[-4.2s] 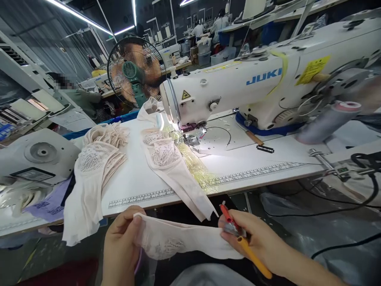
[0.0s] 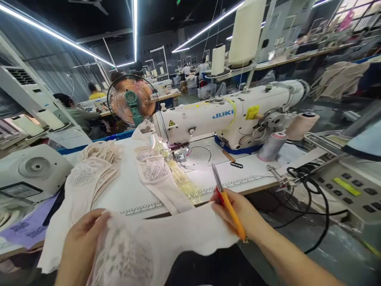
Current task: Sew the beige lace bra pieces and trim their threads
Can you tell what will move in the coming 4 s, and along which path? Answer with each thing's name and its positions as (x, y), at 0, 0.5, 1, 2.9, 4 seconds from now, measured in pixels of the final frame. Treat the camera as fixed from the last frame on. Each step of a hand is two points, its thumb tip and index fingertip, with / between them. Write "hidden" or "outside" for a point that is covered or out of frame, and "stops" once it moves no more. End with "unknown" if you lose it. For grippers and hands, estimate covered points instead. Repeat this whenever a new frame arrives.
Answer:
scissors with orange and red handles: (226, 200) (209, 181) (217, 162) (222, 164) (222, 164)
beige lace bra piece: (158, 242) (161, 213) (159, 212) (147, 237) (151, 237)
left hand: (116, 213)/(108, 216) (135, 184)/(132, 188) (131, 187)/(129, 189) (127, 231)/(126, 231) (127, 230)/(127, 229)
right hand: (212, 206)/(213, 205) (207, 182)/(211, 183) (208, 161)/(211, 167) unknown

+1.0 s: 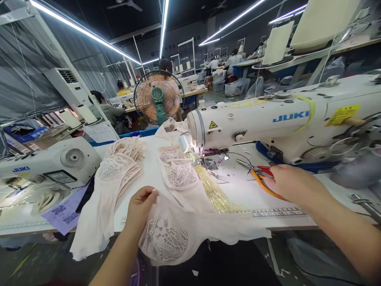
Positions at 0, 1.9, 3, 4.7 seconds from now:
beige lace bra piece: (190, 229) (185, 271) (185, 265) outside
left hand: (158, 192)/(156, 193) (160, 255)/(158, 253) (158, 250)/(158, 248) outside/(174, 265)

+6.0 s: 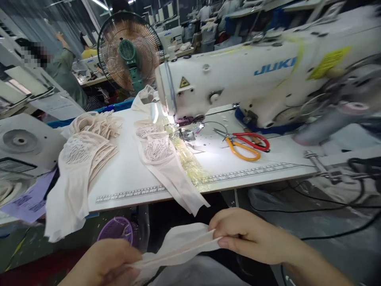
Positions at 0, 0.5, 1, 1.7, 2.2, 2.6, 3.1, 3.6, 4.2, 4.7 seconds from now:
beige lace bra piece: (177, 248) (196, 228) (156, 216) (158, 189) (155, 190) (155, 193) (163, 257) (183, 231) (179, 246) (181, 245)
right hand: (219, 242)/(218, 256) (226, 218)/(235, 214) (213, 195)/(208, 190) (197, 165)/(197, 168) (199, 166)/(198, 167) (208, 175)/(205, 168) (214, 227)/(211, 225) (231, 229)/(229, 225) (182, 253)/(187, 258) (181, 258)/(189, 258)

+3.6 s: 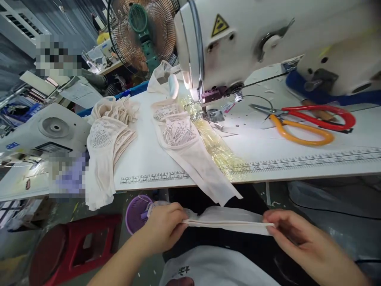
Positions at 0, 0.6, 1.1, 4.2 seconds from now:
beige lace bra piece: (205, 219) (201, 233) (204, 233) (197, 245)
left hand: (184, 223)/(187, 224) (200, 236)/(195, 244) (204, 237)/(196, 248) (175, 220)/(172, 229)
right hand: (268, 226)/(264, 220) (205, 241)/(210, 246) (204, 246)/(213, 247) unknown

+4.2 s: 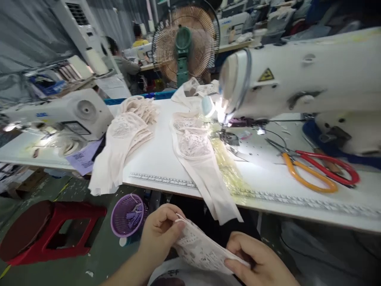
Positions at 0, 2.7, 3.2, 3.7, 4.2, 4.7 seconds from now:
beige lace bra piece: (201, 249) (202, 254) (203, 246) (205, 238) (222, 240) (219, 243)
left hand: (183, 222)/(178, 230) (187, 266)/(177, 262) unknown

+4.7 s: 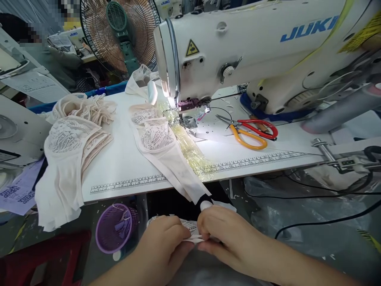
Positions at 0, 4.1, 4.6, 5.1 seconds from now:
beige lace bra piece: (192, 230) (175, 247) (176, 236) (176, 225)
left hand: (189, 238)/(190, 245) (165, 224)/(162, 214) (147, 226)/(141, 223) unknown

